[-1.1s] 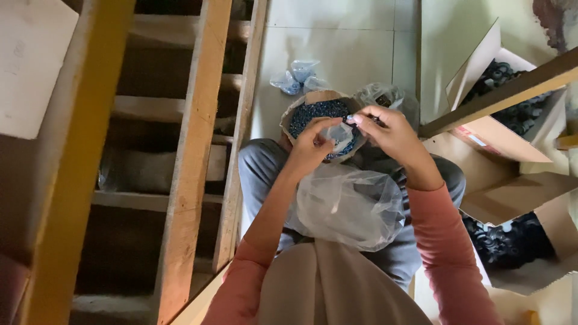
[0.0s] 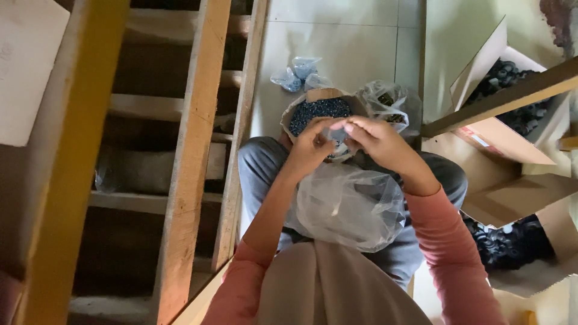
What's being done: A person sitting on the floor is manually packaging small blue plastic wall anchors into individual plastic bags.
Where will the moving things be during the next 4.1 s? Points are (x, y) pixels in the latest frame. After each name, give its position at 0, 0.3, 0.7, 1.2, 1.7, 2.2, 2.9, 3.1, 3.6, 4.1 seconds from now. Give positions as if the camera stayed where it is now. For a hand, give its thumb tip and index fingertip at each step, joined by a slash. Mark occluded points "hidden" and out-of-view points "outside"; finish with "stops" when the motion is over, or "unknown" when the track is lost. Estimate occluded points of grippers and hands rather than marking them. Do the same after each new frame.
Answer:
small clear plastic bag: (337, 138) (341, 139) (341, 139) (337, 140) (342, 139) (341, 139) (341, 137) (341, 138) (337, 136) (321, 113)
handful of blue wall anchors: (350, 122) (349, 123) (349, 121) (355, 122) (361, 123) (366, 124) hidden hidden hidden hidden
left hand: (333, 143)/(340, 123) (332, 143)/(340, 123) (332, 142)/(343, 122) (332, 142)/(340, 122) (334, 144)/(344, 122) (330, 144)/(343, 122) (331, 143)/(341, 123) (331, 145)/(341, 123) (326, 141)/(337, 118) (314, 121)/(319, 98)
right hand: (347, 127)/(335, 127) (357, 127)/(349, 122) (363, 119)/(352, 117) (348, 131)/(335, 123) (351, 126)/(357, 116) (369, 124)/(361, 103) (356, 127)/(342, 103) (355, 129)/(342, 105) (353, 126)/(344, 93) (320, 147)/(315, 131)

